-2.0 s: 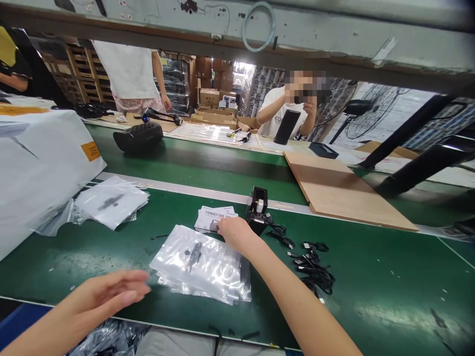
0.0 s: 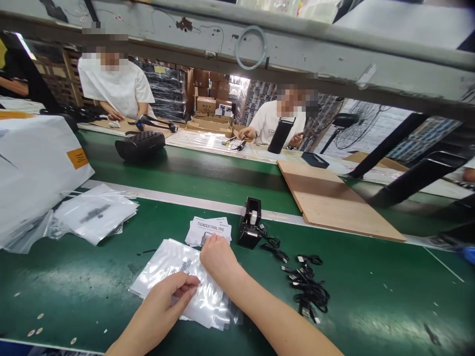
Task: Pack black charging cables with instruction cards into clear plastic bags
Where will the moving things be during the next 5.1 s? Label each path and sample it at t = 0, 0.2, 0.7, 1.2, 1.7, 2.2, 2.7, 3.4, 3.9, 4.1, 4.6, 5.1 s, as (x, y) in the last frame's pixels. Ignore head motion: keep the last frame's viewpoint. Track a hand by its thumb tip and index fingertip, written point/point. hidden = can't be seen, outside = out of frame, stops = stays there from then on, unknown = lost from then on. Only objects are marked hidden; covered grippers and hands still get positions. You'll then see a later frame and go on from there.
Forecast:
white Thunder Trail Pro instruction card: (209, 233) (208, 233) (246, 281) (263, 295) (257, 284) (241, 312) (215, 286) (203, 276) (203, 276) (203, 276) (203, 276) (194, 286)
coiled black charging cable: (275, 252) (275, 252) (275, 252) (275, 252) (275, 252) (275, 252) (275, 252) (267, 263) (244, 292) (245, 290) (234, 305) (209, 274)
left hand: (196, 286)/(200, 287) (185, 262)/(193, 256) (211, 272)/(209, 279) (214, 286)/(207, 292) (210, 286)/(209, 295) (214, 296)/(210, 295) (223, 294)/(221, 304) (216, 281)/(212, 292) (221, 287)/(217, 297) (222, 292)/(216, 294) (218, 285)/(216, 297) (218, 281)/(217, 292)
right hand: (212, 250)/(206, 246) (216, 245)/(210, 244) (258, 287)/(251, 278) (275, 303)/(267, 291) (265, 295)/(259, 287) (253, 317)/(246, 330) (228, 301)/(230, 305) (271, 271)/(266, 269) (255, 295)/(248, 303) (255, 294)/(247, 296) (244, 308)/(240, 324) (223, 279)/(216, 296)

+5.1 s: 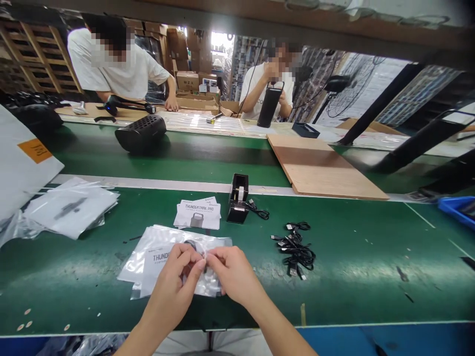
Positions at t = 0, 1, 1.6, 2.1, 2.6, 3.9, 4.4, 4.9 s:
white Thunder Trail Pro instruction card: (172, 267) hidden hidden outside (181, 327) (179, 252) hidden hidden
clear plastic bag: (180, 265) outside outside (200, 313) (192, 311) (189, 261) hidden hidden
coiled black charging cable: (194, 253) outside hidden outside (183, 351) (182, 275) hidden hidden
left hand: (201, 258)/(203, 268) outside/(148, 320) outside (186, 334)/(195, 291) (158, 278)/(184, 250) (187, 243)/(189, 255) unknown

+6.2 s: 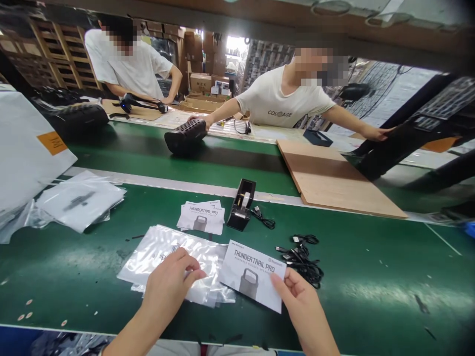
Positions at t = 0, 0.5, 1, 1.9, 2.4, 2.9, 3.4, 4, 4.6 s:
white Thunder Trail Pro instruction card: (252, 276) (245, 273) (230, 294) (189, 264) (189, 264) (186, 267) (187, 309) (197, 286) (206, 284)
clear plastic bag: (177, 263) (178, 265) (178, 263) (179, 264) (180, 264) (183, 268) (176, 329) (194, 293) (206, 286)
coiled black charging cable: (265, 220) (265, 220) (265, 220) (261, 218) (225, 279) (193, 266) (190, 323) (193, 291) (202, 291)
left hand: (203, 269)/(197, 276) (200, 266)/(199, 275) (201, 274)/(203, 280) (212, 272)/(211, 284) (211, 268)/(211, 278) (205, 264)/(206, 269) (171, 288)/(196, 240) (194, 254)/(200, 256) (205, 256)/(202, 257)
right hand: (270, 273)/(265, 267) (264, 272)/(260, 269) (244, 287)/(243, 297) (272, 229)/(268, 226) (240, 285)/(229, 292) (213, 260)/(203, 277) (178, 308)/(187, 305) (219, 262)/(221, 261) (239, 251)/(226, 254)

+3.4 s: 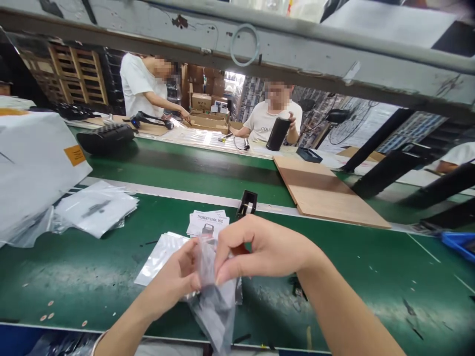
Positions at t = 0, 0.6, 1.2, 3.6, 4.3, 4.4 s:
white Thunder Trail Pro instruction card: (213, 292) (212, 282) (219, 281) hidden hidden hidden
clear plastic bag: (213, 297) (213, 285) (221, 280) hidden hidden hidden
coiled black charging cable: (212, 309) (207, 290) (217, 288) hidden hidden hidden
left hand: (203, 271)/(212, 240) (211, 253)/(215, 255) (220, 254)/(215, 257) unknown
right hand: (218, 276)/(222, 276) (232, 259)/(232, 259) (248, 251)/(236, 253) (210, 236)/(212, 232) (217, 235)/(217, 234) (216, 235)/(218, 234)

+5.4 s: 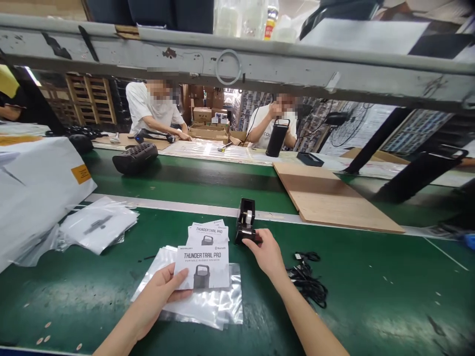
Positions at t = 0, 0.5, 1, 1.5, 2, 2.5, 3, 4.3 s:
white Thunder Trail Pro instruction card: (203, 268) (220, 280) (266, 293) (248, 284) (239, 292) (231, 299) (221, 293) (195, 277)
clear plastic bag: (193, 292) (193, 292) (194, 280) (196, 280) (195, 278) stops
coiled black charging cable: (307, 256) (307, 256) (307, 256) (307, 256) (307, 256) (307, 256) (307, 256) (226, 292)
black tape dispenser: (246, 222) (256, 229) stops
left hand: (191, 266)/(196, 259) (209, 273)/(214, 270) (215, 285)/(208, 289) (210, 282)/(210, 294) (211, 291)/(209, 299) (210, 295)/(209, 295) (214, 295)/(212, 304) (213, 286)/(212, 296)
right hand: (248, 239)/(251, 235) (259, 278)/(261, 266) (275, 295)/(272, 290) (256, 289)/(251, 285) (250, 291)/(243, 291) (245, 303)/(236, 309) (236, 300)/(240, 310) (233, 293)/(227, 293)

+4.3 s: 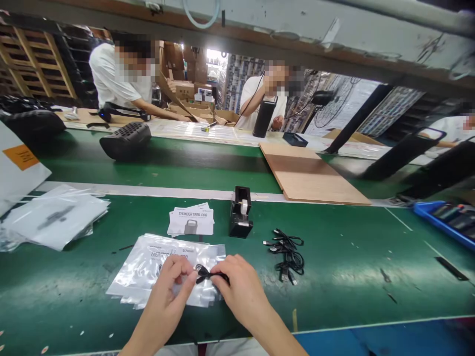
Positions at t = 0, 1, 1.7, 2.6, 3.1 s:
white Thunder Trail Pro instruction card: (174, 265) (180, 271) (164, 272) (187, 263) (193, 270)
clear plastic bag: (167, 269) (176, 273) (158, 279) (184, 274) (189, 278)
coiled black charging cable: (210, 274) hidden (153, 292) (176, 279) (187, 282)
left hand: (195, 271)/(194, 281) (173, 245)/(177, 250) (139, 250)/(171, 226) (171, 243)/(178, 240) (166, 242)/(176, 234)
right hand: (216, 275)/(210, 276) (166, 262)/(165, 262) (148, 278)/(159, 277) (207, 242)/(206, 234) (221, 246)/(203, 247)

